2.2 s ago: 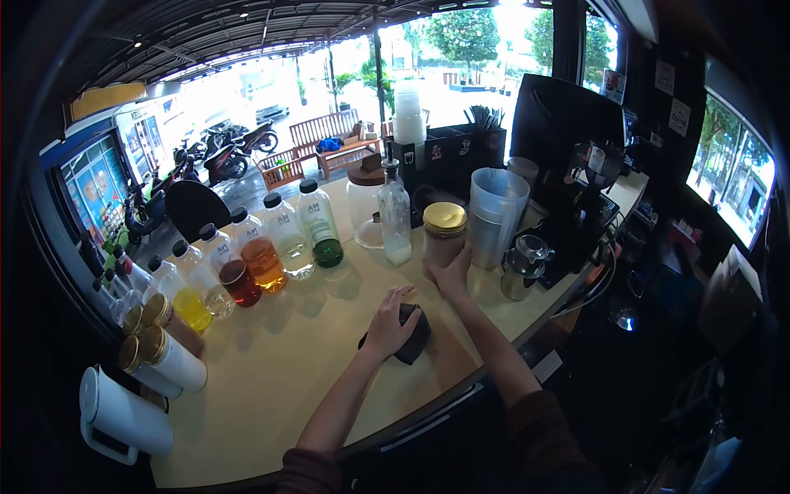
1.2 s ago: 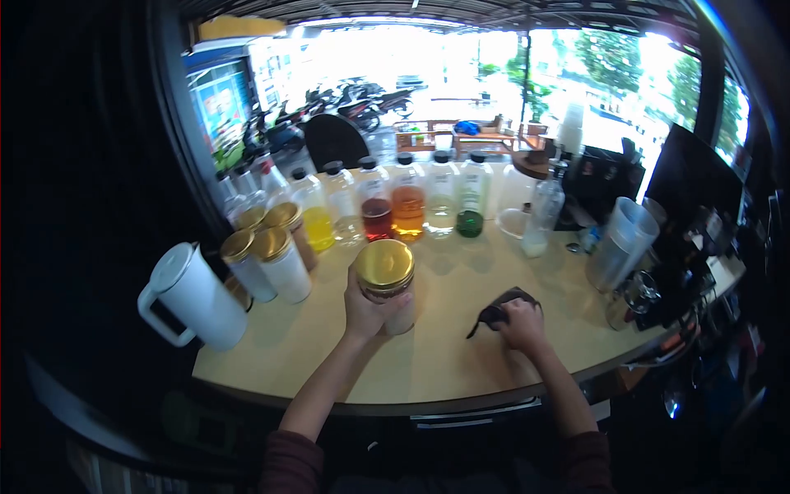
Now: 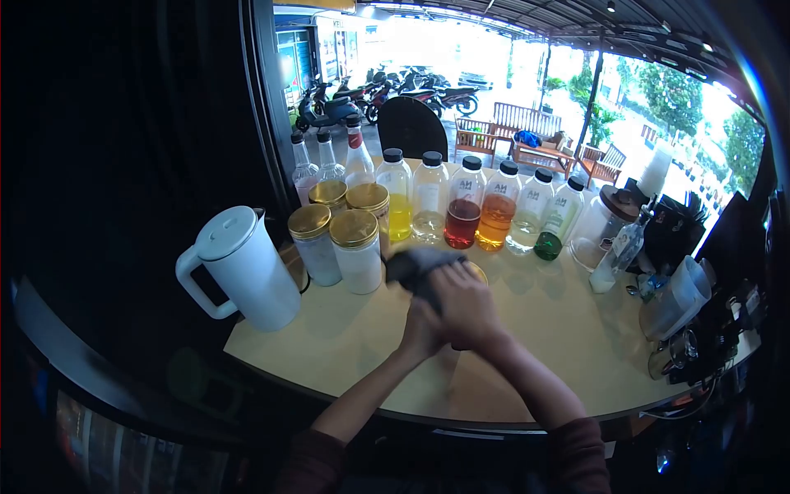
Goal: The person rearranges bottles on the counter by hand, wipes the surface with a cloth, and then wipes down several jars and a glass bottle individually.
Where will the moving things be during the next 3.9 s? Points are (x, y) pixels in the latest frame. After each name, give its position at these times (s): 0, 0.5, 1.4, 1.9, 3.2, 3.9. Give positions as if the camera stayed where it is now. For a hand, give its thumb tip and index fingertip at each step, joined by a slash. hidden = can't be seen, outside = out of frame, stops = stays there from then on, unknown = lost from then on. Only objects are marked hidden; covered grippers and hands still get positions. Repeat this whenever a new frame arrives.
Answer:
gold-lidded jar of brown powder: (464, 296) (470, 292) (452, 281) (456, 288) (446, 303) (471, 287)
dark cleaning cloth: (422, 273) (431, 258) (477, 330) (480, 314) (476, 303) (473, 346)
left hand: (462, 317)/(445, 279) (463, 311)/(453, 276) (479, 303)/(439, 254) (475, 303)/(436, 263) (461, 319)/(427, 275) (488, 310)/(441, 256)
right hand: (420, 299)/(433, 271) (418, 309)/(419, 282) (486, 291)/(474, 273) (484, 309)/(486, 292) (483, 266)/(461, 252) (495, 291)/(465, 291)

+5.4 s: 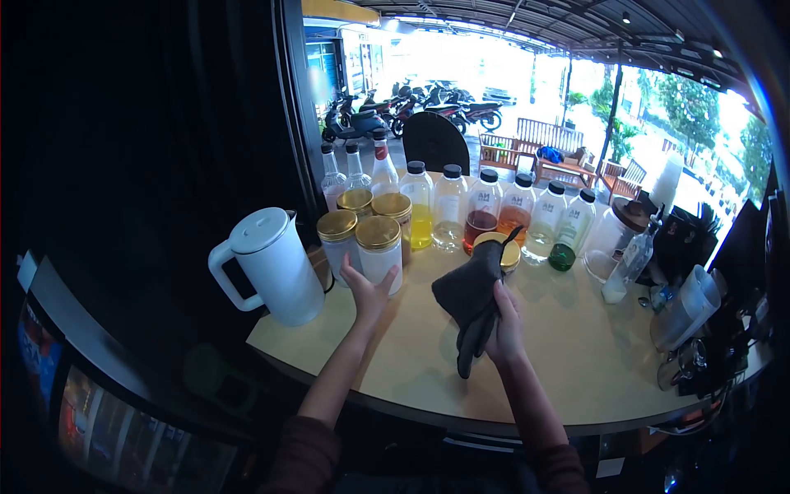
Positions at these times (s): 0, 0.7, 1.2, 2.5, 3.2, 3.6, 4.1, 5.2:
dark cleaning cloth: (472, 296) (447, 294) (401, 308) (416, 306) (409, 307) (402, 308) (403, 307) (393, 302)
gold-lidded jar of white powder: (380, 253) (403, 309) (401, 333) (403, 314) (398, 309) (404, 327) (402, 322) (398, 324)
left hand: (395, 264)/(347, 248) (422, 319)/(390, 276) (419, 338)/(408, 297) (421, 332)/(393, 285) (419, 335)/(392, 291) (420, 337)/(391, 288) (421, 333)/(393, 289) (415, 341)/(389, 292)
right hand: (498, 279)/(478, 269) (438, 286)/(435, 275) (405, 324)/(399, 312) (430, 303)/(421, 292) (426, 313)/(408, 295) (417, 323)/(402, 311) (414, 329)/(406, 310) (404, 330)/(387, 316)

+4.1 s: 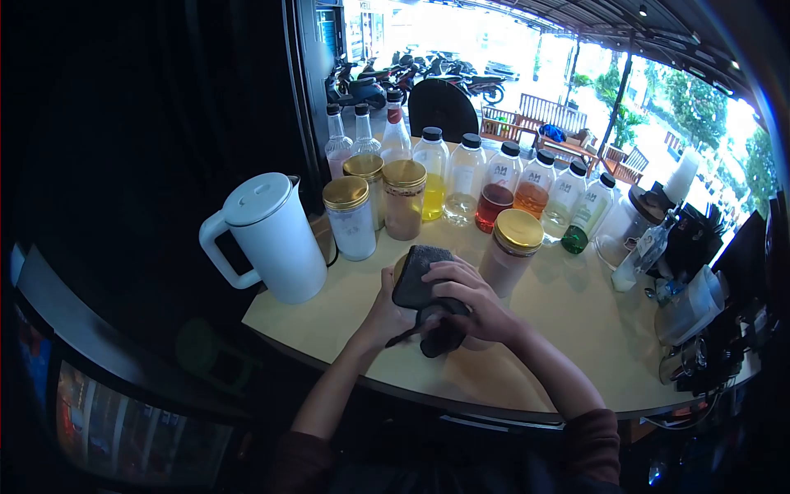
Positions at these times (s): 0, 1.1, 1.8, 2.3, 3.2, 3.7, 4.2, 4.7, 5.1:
dark cleaning cloth: (426, 289) (415, 283) (431, 301) (444, 326) (450, 345) (481, 278) (575, 351) (637, 335) (644, 331)
gold-lidded jar of white powder: (420, 304) (415, 306) (413, 305) (416, 278) (437, 287) (467, 292) (515, 303) (573, 264) (569, 265)
left hand: (442, 317)/(409, 266) (434, 325)/(405, 269) (437, 317)/(414, 266) (439, 297)/(399, 260) (468, 308)/(427, 264) (467, 311)/(444, 272) (533, 323)/(508, 271) (592, 276)/(563, 234) (588, 296)/(560, 261)
right hand: (437, 314)/(430, 293) (426, 314)/(409, 299) (396, 265)/(399, 261) (453, 262)/(428, 264) (481, 271)/(465, 252) (431, 302)/(422, 272) (620, 301)/(607, 285) (678, 301)/(660, 286) (678, 294)/(659, 277)

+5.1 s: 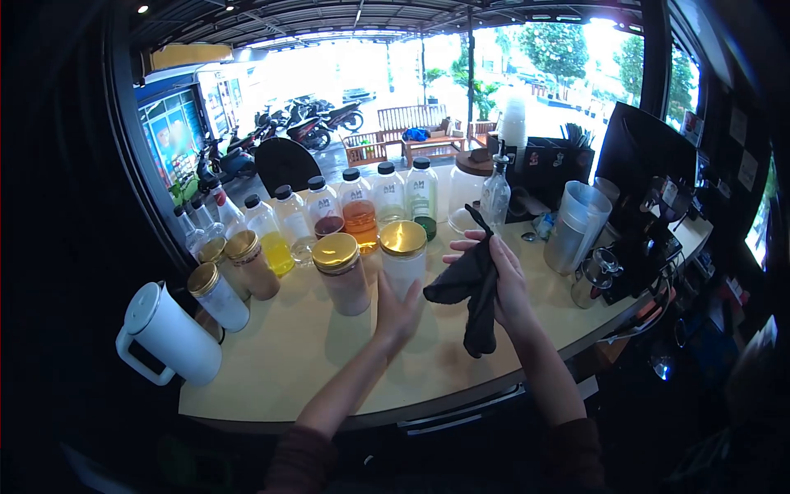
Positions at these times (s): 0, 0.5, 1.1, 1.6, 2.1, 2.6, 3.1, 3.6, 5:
dark cleaning cloth: (473, 287) (357, 319) (306, 358) (296, 339) (312, 306) (288, 334) (289, 334) (290, 329) (294, 335)
gold-lidded jar of bluish-white powder: (219, 298) (219, 298) (219, 298) (217, 295) (266, 326) (288, 347) (291, 350) (292, 345) (295, 342)
left hand: (422, 278)/(386, 260) (285, 293)/(294, 294) (230, 295)/(236, 300) (222, 287)/(190, 288) (268, 331)/(239, 303) (296, 359)/(262, 330) stops
right hand: (496, 233)/(465, 229) (389, 249)/(363, 257) (302, 318)/(288, 300) (276, 347)/(271, 324) (286, 302)/(282, 274) (249, 313)/(260, 298) (255, 318)/(259, 300) (264, 308)/(261, 300) (285, 324)/(267, 301)

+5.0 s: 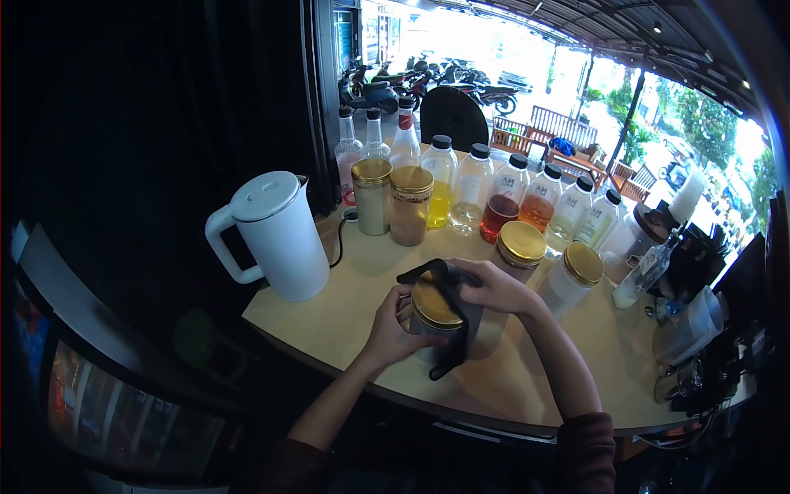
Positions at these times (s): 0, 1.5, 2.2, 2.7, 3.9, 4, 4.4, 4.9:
dark cleaning cloth: (457, 311) (454, 322) (430, 293) (451, 329) (493, 297) (475, 331) (466, 344) (494, 302)
gold-lidded jar of bluish-white powder: (434, 311) (431, 313) (421, 321) (413, 298) (451, 313) (442, 309) (444, 297) (480, 344)
left hand: (446, 337)/(420, 288) (441, 337)/(422, 290) (440, 337)/(417, 293) (389, 313)/(386, 268) (460, 339)/(438, 284) (454, 338)/(427, 284) (460, 321)/(424, 272) (486, 368)/(482, 305)
right hand: (456, 296)/(440, 260) (445, 278)/(443, 266) (418, 314)/(410, 279) (460, 305)/(452, 277) (484, 304)/(490, 255) (475, 310)/(466, 280) (479, 311)/(473, 291) (476, 326)/(464, 296)

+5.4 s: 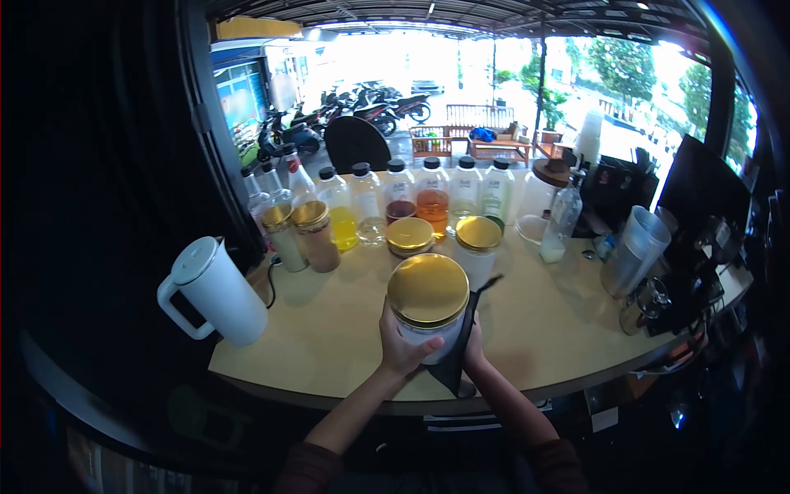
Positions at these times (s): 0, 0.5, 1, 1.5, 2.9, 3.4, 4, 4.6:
dark cleaning cloth: (459, 346) (494, 358) (530, 288) (374, 286) (328, 321) (343, 323) (344, 309) (360, 307)
gold-lidded jar of bluish-white powder: (428, 306) (486, 274) (463, 287) (447, 286) stops
gold-lidded jar of tan powder: (316, 236) (316, 236) (316, 236) (314, 232) (342, 333) (349, 330) (355, 327) (367, 328)
left hand: (442, 337)/(411, 286) (491, 296)/(444, 250) (475, 305)/(445, 273) (324, 240)/(291, 233) (352, 322)/(333, 295) (369, 333)/(345, 296) (371, 339)/(343, 292) (377, 337)/(345, 292)
right hand: (460, 300)/(444, 291) (524, 322)/(502, 322) (558, 276)/(539, 256) (395, 253)/(387, 240) (324, 307)/(316, 279) (340, 321)/(323, 297) (361, 330)/(341, 315) (334, 285)/(347, 280)

